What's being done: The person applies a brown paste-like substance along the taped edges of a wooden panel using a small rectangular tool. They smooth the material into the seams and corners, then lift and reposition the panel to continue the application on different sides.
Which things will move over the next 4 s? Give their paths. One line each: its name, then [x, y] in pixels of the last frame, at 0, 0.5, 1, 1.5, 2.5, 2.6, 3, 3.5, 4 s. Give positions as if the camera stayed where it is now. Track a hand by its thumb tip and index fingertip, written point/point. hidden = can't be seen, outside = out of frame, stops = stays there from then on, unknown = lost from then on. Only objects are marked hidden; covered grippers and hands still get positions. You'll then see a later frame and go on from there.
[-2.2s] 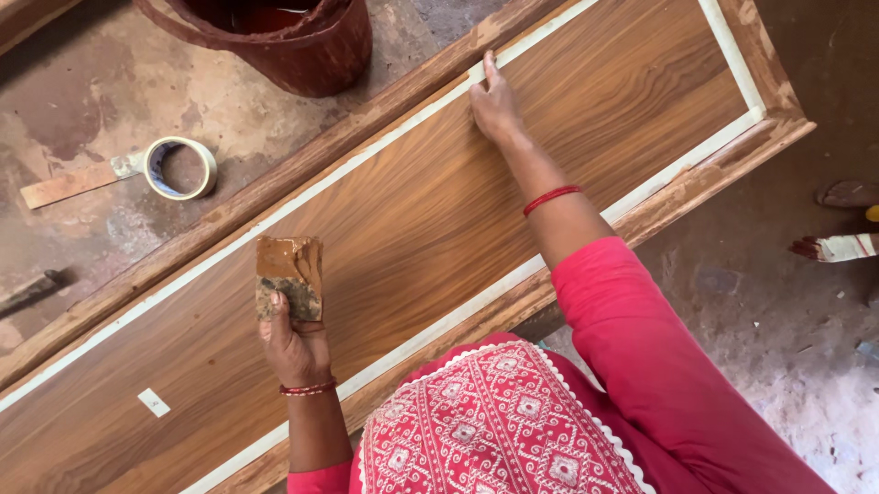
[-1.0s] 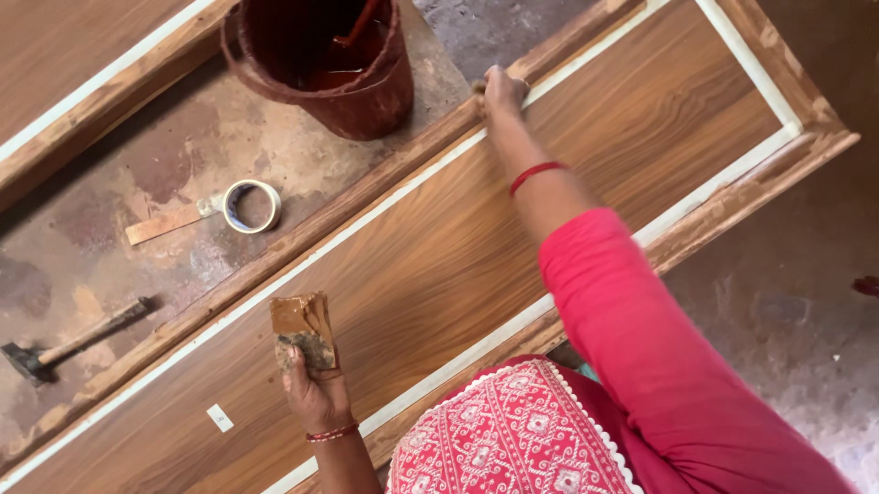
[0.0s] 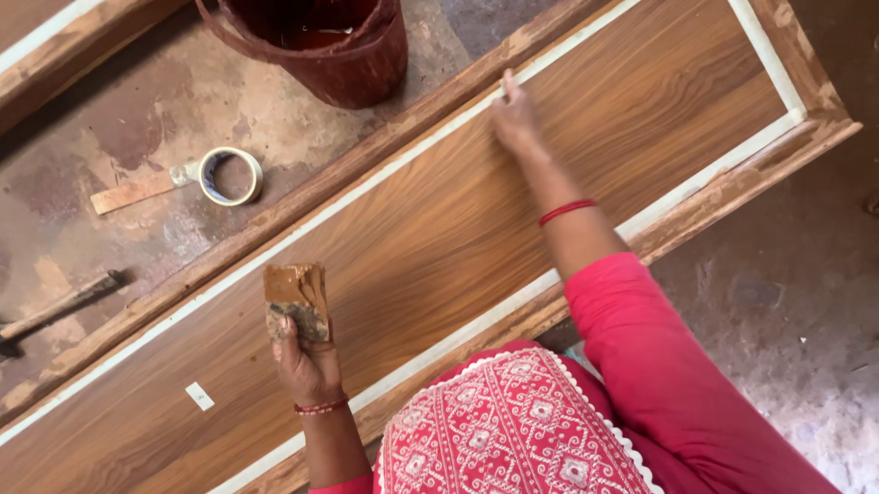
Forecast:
rectangular scraper with brown putty: [297, 303] [331, 277] [374, 273] [324, 324] [440, 246] [452, 241] [462, 229] [450, 214] [425, 224]
left hand: [286, 321]/[283, 297] [317, 294]/[318, 280] [360, 293]/[363, 281] [317, 341]/[314, 324] [426, 262]/[427, 250] [437, 259]/[436, 245] [447, 243]/[450, 230] [443, 228]/[437, 218] [420, 235]/[420, 236]
right hand: [499, 99]/[512, 69] [449, 204]/[429, 183] [455, 282]/[442, 235] [509, 94]/[523, 53] [495, 296]/[479, 245] [500, 295]/[490, 241] [508, 290]/[486, 242] [747, 19]/outside outside

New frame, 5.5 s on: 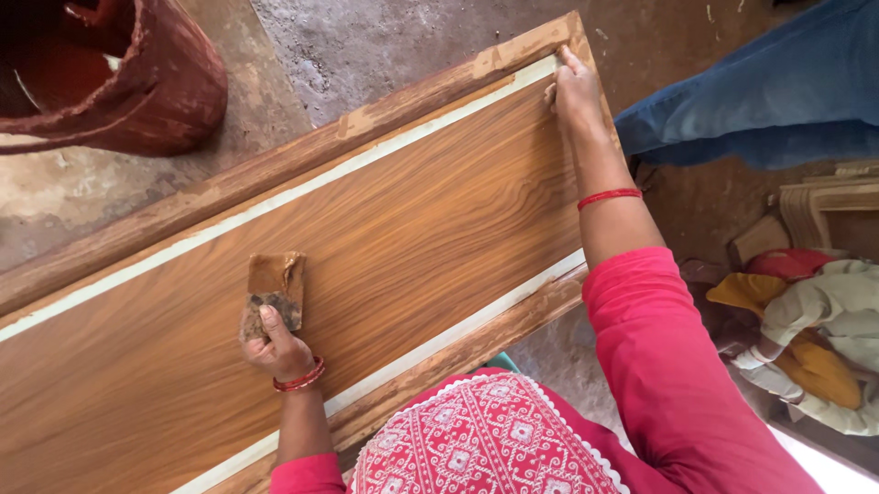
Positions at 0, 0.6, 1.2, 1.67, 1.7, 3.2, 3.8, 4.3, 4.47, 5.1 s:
rectangular scraper with brown putty: [275, 296] [270, 293] [266, 294] [265, 297] [265, 297] [331, 276] [420, 272] [416, 294] [428, 346] [501, 402]
left hand: [265, 309]/[275, 307] [259, 308]/[275, 312] [255, 308]/[270, 310] [255, 313]/[265, 310] [255, 313]/[265, 311] [330, 288]/[318, 279] [413, 292]/[416, 278] [409, 323]/[406, 305] [420, 392]/[408, 373] [504, 427]/[487, 412]
right hand: [561, 75]/[562, 46] [488, 102]/[492, 76] [586, 82]/[565, 53] [581, 77]/[567, 53] [580, 74]/[567, 52] [609, 138]/[588, 145] [487, 310]/[450, 287] [533, 267]/[497, 255] [588, 203]/[558, 193] [588, 76]/[554, 67]

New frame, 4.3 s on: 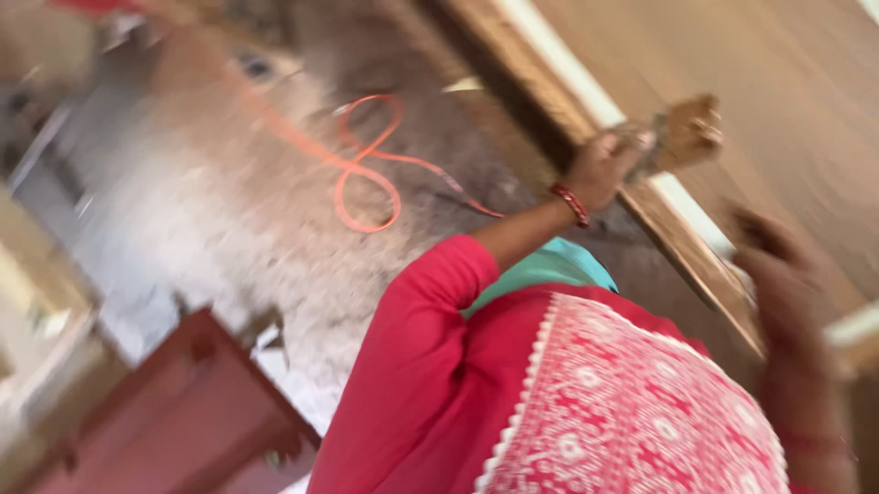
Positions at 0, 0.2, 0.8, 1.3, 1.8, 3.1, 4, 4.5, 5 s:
rectangular scraper with brown putty: [673, 139] [624, 161] [576, 253] [566, 263] [555, 266] [530, 279] [526, 272] [517, 264] [514, 267]
left hand: [638, 139]/[645, 139] [569, 166]/[579, 154] [554, 260]/[561, 240] [545, 272]/[549, 250] [534, 277]/[540, 253] [506, 286]/[516, 264] [504, 280]/[513, 261] [495, 274]/[503, 254] [491, 275]/[500, 256]
right hand: [740, 257]/[740, 215] outside/[865, 257] outside outside outside outside outside outside [849, 376]/[834, 337]

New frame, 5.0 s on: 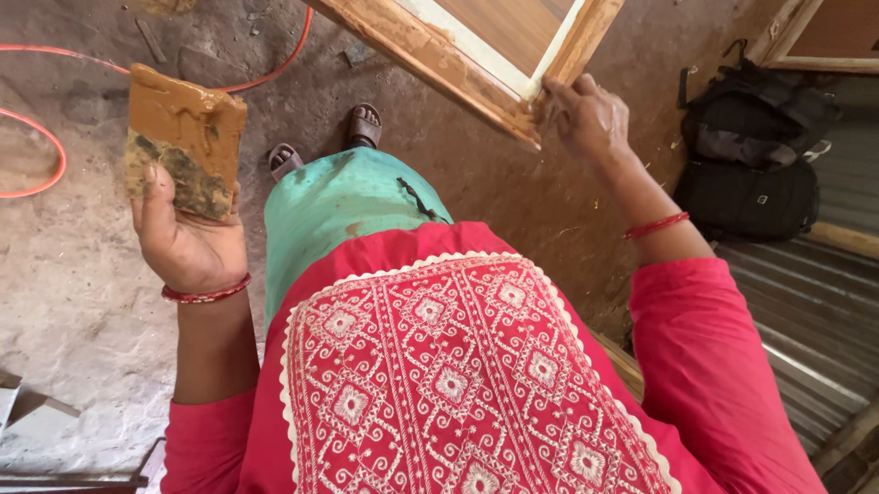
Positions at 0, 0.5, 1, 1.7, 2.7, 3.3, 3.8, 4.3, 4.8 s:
rectangular scraper with brown putty: [184, 143] [182, 146] [189, 141] [372, 120] [422, 215] [295, 208] outside outside hidden
left hand: [153, 171]/[154, 136] [146, 174]/[147, 134] [156, 165]/[156, 122] [352, 142]/[351, 114] [418, 239]/[412, 218] [290, 240]/[268, 216] outside outside unknown
right hand: [564, 110]/[546, 78] [551, 117]/[539, 101] [535, 121]/[530, 102] [484, 130]/[458, 86] [498, 226]/[462, 193] [419, 151]/[377, 159] [64, 49]/[17, 57] outside unknown

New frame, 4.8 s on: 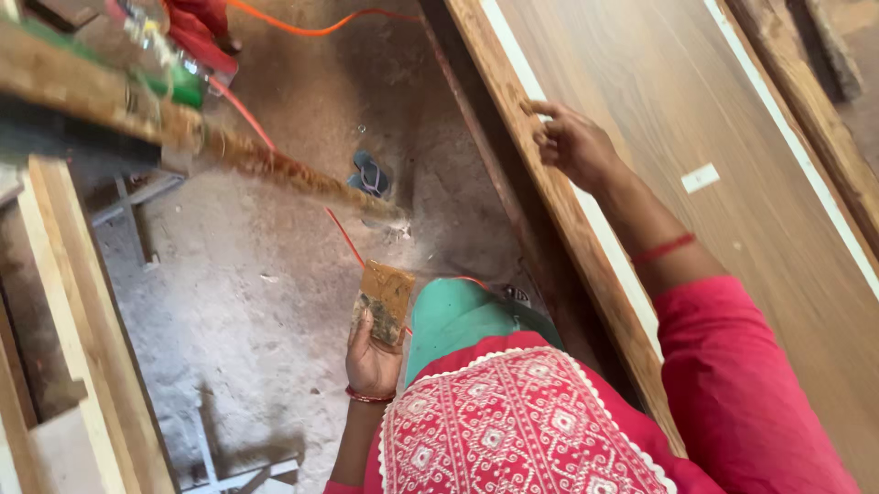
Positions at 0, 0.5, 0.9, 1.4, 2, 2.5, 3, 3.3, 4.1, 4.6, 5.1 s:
rectangular scraper with brown putty: [383, 305] [369, 195] [359, 177] [362, 165] [357, 171] [363, 168] [361, 169] [364, 172] [360, 210] [396, 225] [378, 251]
left hand: [363, 316]/[371, 297] [349, 200]/[357, 184] [341, 183]/[350, 168] [344, 171]/[353, 156] [339, 176]/[349, 161] [343, 173]/[354, 156] [340, 175]/[352, 158] [344, 177]/[357, 160] [340, 219]/[351, 203] [375, 232]/[389, 216] [359, 262]/[369, 243]
right hand: [550, 128]/[528, 108] [501, 18]/[485, 4] [478, 3]/[494, 12] [496, 6]/outside [513, 41]/[494, 44] [542, 96]/[527, 97] [512, 112]/[517, 97] [510, 118]/[515, 73] [540, 106]/[518, 97] [590, 207]/[569, 198] [564, 195]/[577, 194]

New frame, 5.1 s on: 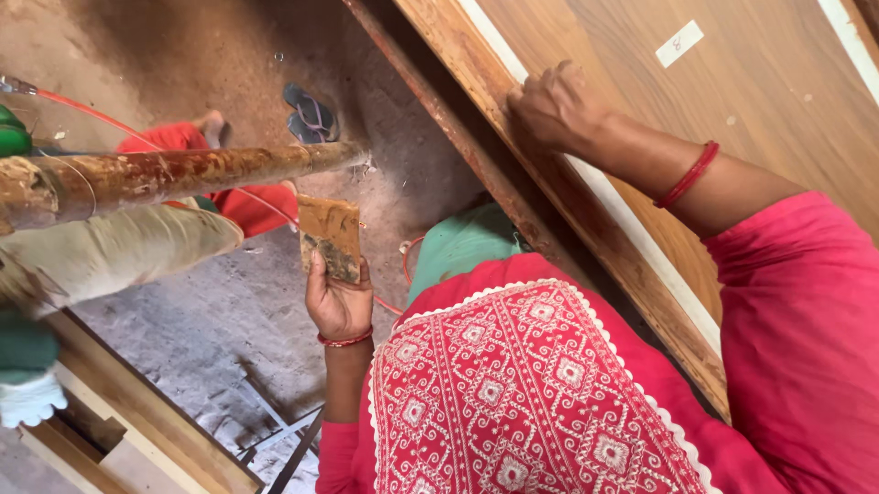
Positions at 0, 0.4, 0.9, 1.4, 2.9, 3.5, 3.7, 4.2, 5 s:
rectangular scraper with brown putty: [330, 239] [327, 238] [324, 242] [345, 225] [343, 235] [427, 278] [469, 283] [500, 292] [446, 296]
left hand: [313, 258]/[316, 234] [310, 257]/[315, 233] [307, 261]/[314, 236] [326, 242]/[334, 217] [323, 250]/[334, 230] [405, 297]/[413, 272] [450, 300]/[453, 275] [480, 308]/[491, 293] [429, 312]/[431, 288]
right hand: [518, 108]/[534, 100] [527, 91]/[517, 44] [533, 95]/[509, 76] [593, 180]/[569, 163] [587, 160]/[580, 136] [612, 207]/[599, 198] [585, 300]/[549, 263] [574, 332]/[545, 303] [587, 190]/[577, 165]

